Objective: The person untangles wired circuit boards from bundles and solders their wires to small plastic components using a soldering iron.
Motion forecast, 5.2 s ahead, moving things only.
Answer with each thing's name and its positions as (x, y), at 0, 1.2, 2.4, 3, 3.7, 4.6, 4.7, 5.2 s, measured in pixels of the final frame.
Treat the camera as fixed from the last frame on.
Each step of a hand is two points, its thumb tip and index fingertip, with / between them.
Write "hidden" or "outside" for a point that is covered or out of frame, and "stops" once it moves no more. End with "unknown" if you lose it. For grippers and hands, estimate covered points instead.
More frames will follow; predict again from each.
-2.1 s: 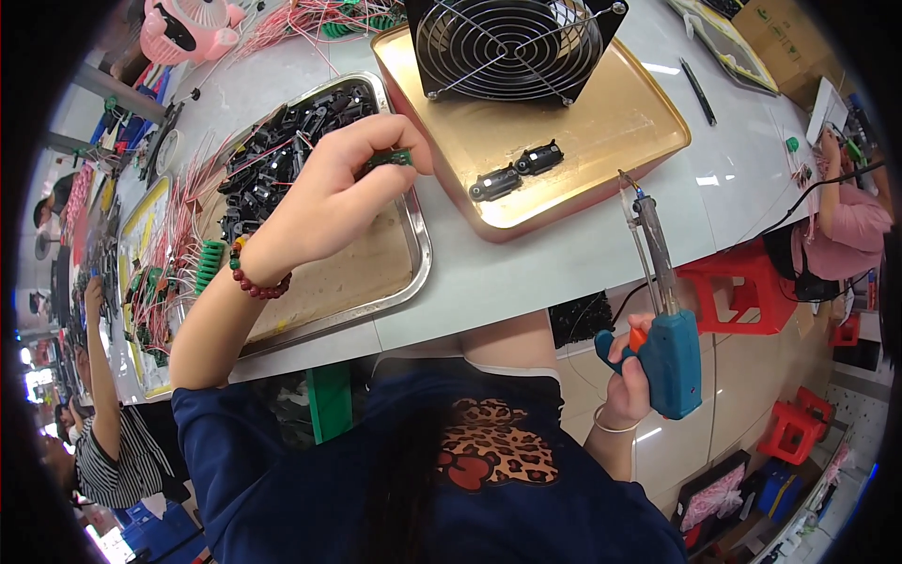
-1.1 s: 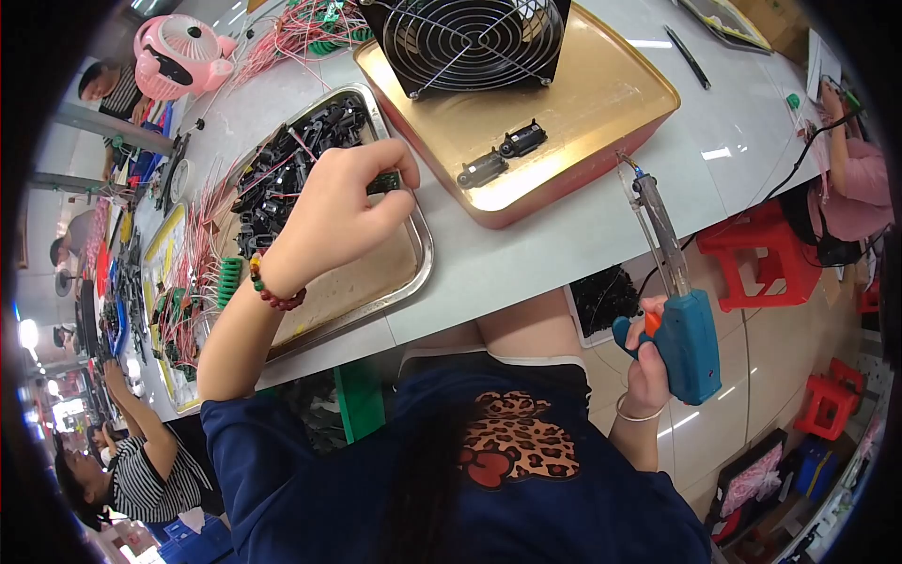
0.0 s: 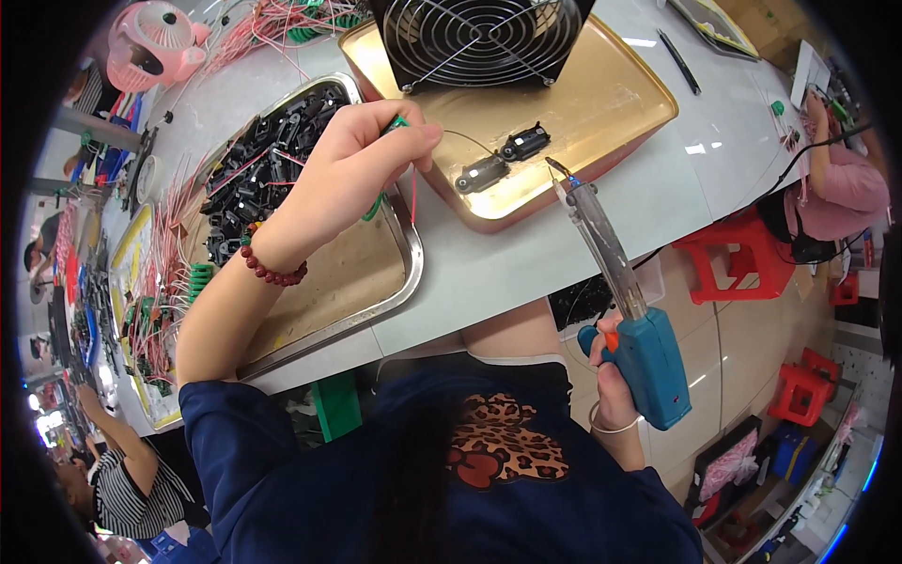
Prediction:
teal soldering gun: (643, 343) (630, 340) (640, 346) (655, 349) (618, 338) (634, 341) (639, 342) (644, 338)
green circuit board with wires: (397, 127) (402, 137) (404, 140) (392, 144) (402, 152) (400, 150) (399, 147) (404, 141)
left hand: (436, 126)/(419, 162) (447, 143)/(420, 173) (444, 149)/(417, 177) (432, 138)/(417, 157) (453, 152)/(438, 161) (450, 153)/(438, 159) (442, 153)/(431, 149) (381, 192)/(431, 149)
right hand: (598, 356)/(606, 326) (576, 362)/(588, 336) (591, 368)/(597, 318) (603, 379)/(618, 317) (568, 363)/(582, 330) (591, 362)/(595, 325) (591, 367)/(595, 327) (599, 363)/(602, 322)

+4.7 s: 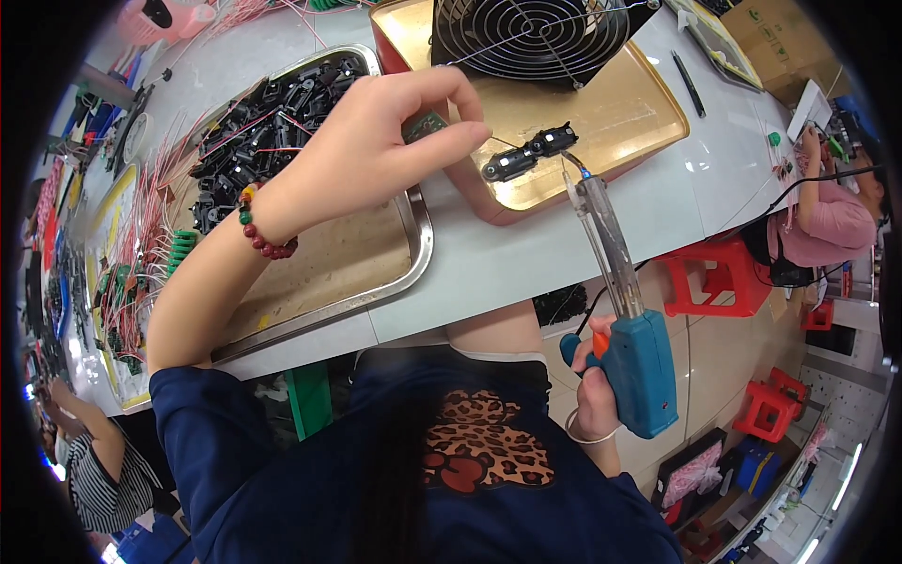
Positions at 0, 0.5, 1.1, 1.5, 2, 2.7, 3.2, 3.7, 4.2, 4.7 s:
teal soldering gun: (636, 344) (642, 340) (646, 334) (647, 326) (645, 328) (639, 332) (642, 330) (652, 330) (654, 331) (640, 328)
green circuit board with wires: (424, 125) (431, 120) (423, 143) (451, 90) (443, 96) (443, 102) (448, 101) stops
left hand: (469, 138)/(456, 133) (398, 170)/(459, 131) (411, 183)/(446, 155) (431, 155)/(472, 131) (443, 150)/(466, 136) (457, 159)/(470, 141) (464, 160)/(474, 143) stops
right hand: (591, 365)/(592, 327) (599, 362)/(600, 323) (589, 361)/(613, 305) (599, 357)/(615, 301) (597, 356)/(613, 306) (592, 342)/(597, 329) (588, 360)/(601, 320) (603, 366)/(615, 306) (607, 365)/(618, 307) (587, 363)/(608, 304)

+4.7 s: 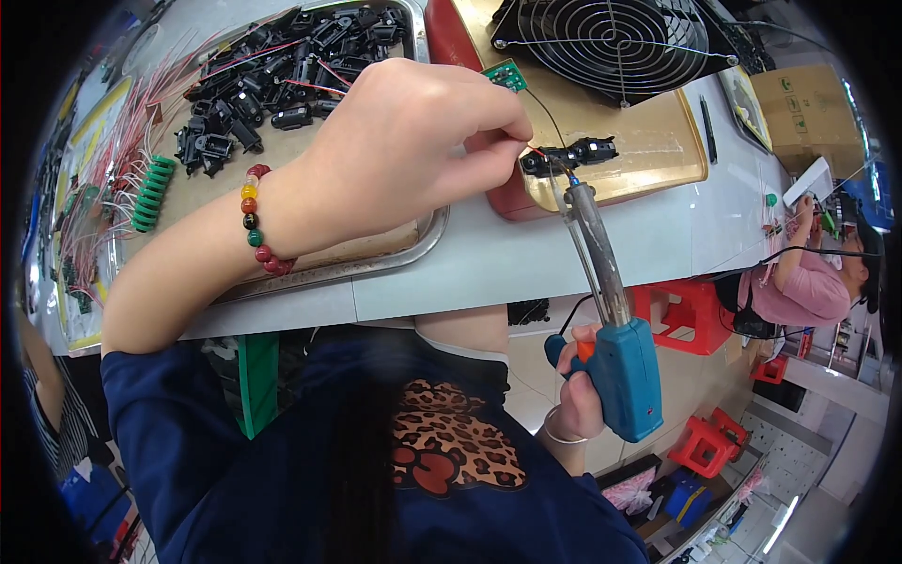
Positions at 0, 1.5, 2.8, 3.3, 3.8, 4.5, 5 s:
teal soldering gun: (622, 351) (628, 355) (635, 356) (642, 360) (653, 348) stops
left hand: (501, 145)/(512, 130) (500, 145)/(512, 134) (499, 147)/(510, 135) (495, 108)/(485, 61) unknown
right hand: (563, 375)/(594, 322) (579, 375)/(592, 331) (585, 378)/(600, 328) (591, 384)/(613, 330) (612, 370)/(634, 320) stops

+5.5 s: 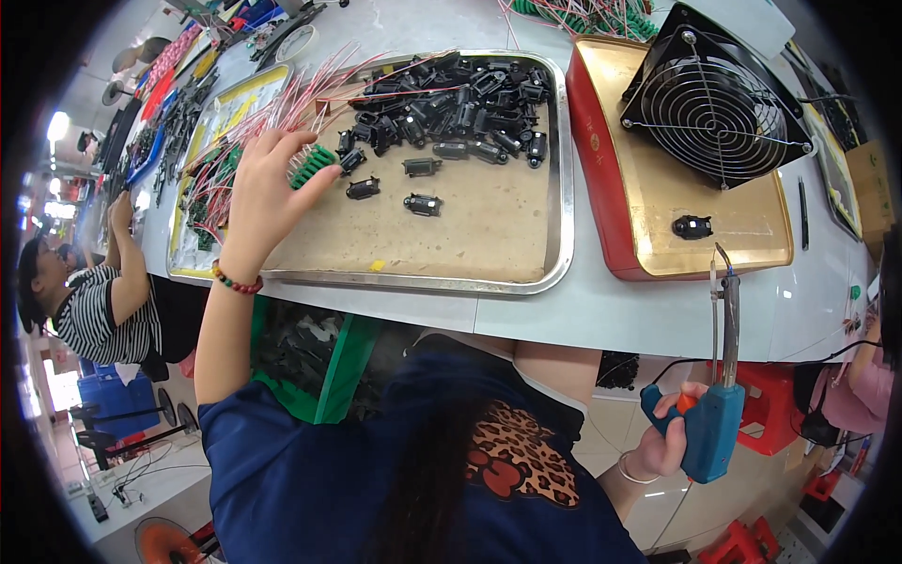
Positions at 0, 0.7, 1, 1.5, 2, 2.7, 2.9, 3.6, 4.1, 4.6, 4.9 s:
circuit board with wires and green disc: hidden (419, 127) (543, 199) (537, 202) (542, 192) (527, 176) (533, 175) (599, 150) (610, 156) (612, 166) hidden
left hand: (328, 154)/(308, 138) (391, 172)/(383, 174) (494, 220)/(472, 202) (529, 216)/(503, 197) (551, 203)/(551, 191) (535, 161)/(548, 184) (541, 166)/(537, 194) (611, 169)/(608, 169) (625, 179)/(617, 175) (637, 187)/(620, 181) (665, 189)/(633, 187)
right hand: (677, 424)/(706, 386) (674, 426)/(705, 387) (670, 430)/(701, 392) (669, 432)/(699, 394) (669, 430)/(694, 395) (664, 427)/(691, 393) (665, 427)/(692, 392) (668, 429)/(694, 394) (673, 427)/(698, 399) (675, 426)/(691, 397) (676, 423)/(687, 396)

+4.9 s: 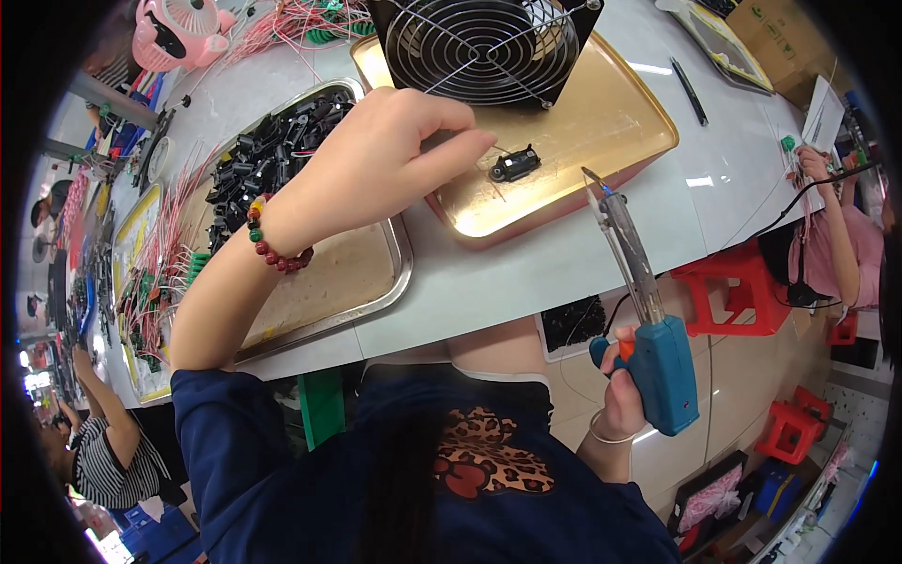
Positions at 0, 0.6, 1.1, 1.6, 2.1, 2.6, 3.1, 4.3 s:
teal soldering gun: (658, 350) (641, 334) (638, 332) (635, 332) (632, 329) (649, 336) (658, 343) (659, 329)
left hand: (480, 143)/(455, 158) (489, 145)/(459, 161) (484, 150)/(459, 161) (487, 155)/(458, 166) (488, 152)/(458, 166) (487, 152)/(455, 171) (480, 148)/(471, 135) (455, 172)/(472, 159)
right hand: (619, 369)/(625, 335) (597, 352)/(603, 343) (595, 351)/(601, 341) (589, 351)/(598, 338) (588, 354)/(600, 328) (606, 363)/(623, 307) (607, 369)/(632, 318) (614, 360)/(626, 305)

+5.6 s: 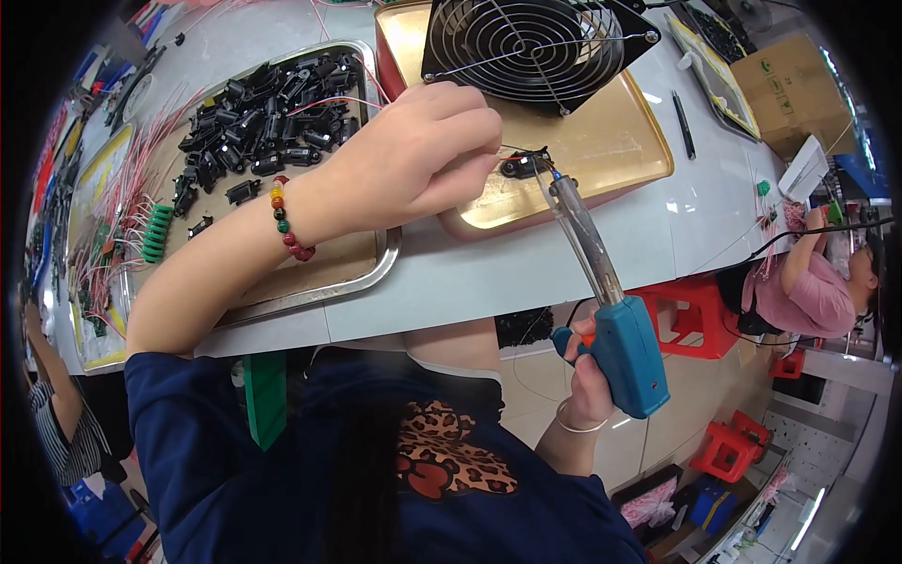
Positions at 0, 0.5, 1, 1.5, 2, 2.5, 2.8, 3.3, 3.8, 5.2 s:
teal soldering gun: (622, 333) (619, 331) (617, 332) (619, 341) (629, 343) (620, 339) (618, 335) (618, 337) (634, 346) (646, 356)
black plastic component: (526, 165) (526, 165) (526, 165) (526, 165) (526, 165) (526, 165) (526, 165) (526, 165) (526, 165) (300, 81)
left hand: (481, 162)/(473, 150) (478, 166)/(479, 153) (477, 164)/(474, 154) (477, 165)/(474, 157) (478, 167)/(474, 157) (478, 164)/(476, 156) (477, 166)/(474, 158) (477, 165)/(474, 157) (479, 167)/(475, 156) (182, 47)/(196, 59)
right hand: (583, 354)/(587, 322) (579, 350)/(584, 332) (575, 353)/(581, 337) (567, 362)/(595, 311) (584, 367)/(595, 326) (579, 340)/(586, 336) (573, 352)/(592, 323) (568, 360)/(602, 309) (584, 376)/(602, 316) (611, 379)/(630, 327)

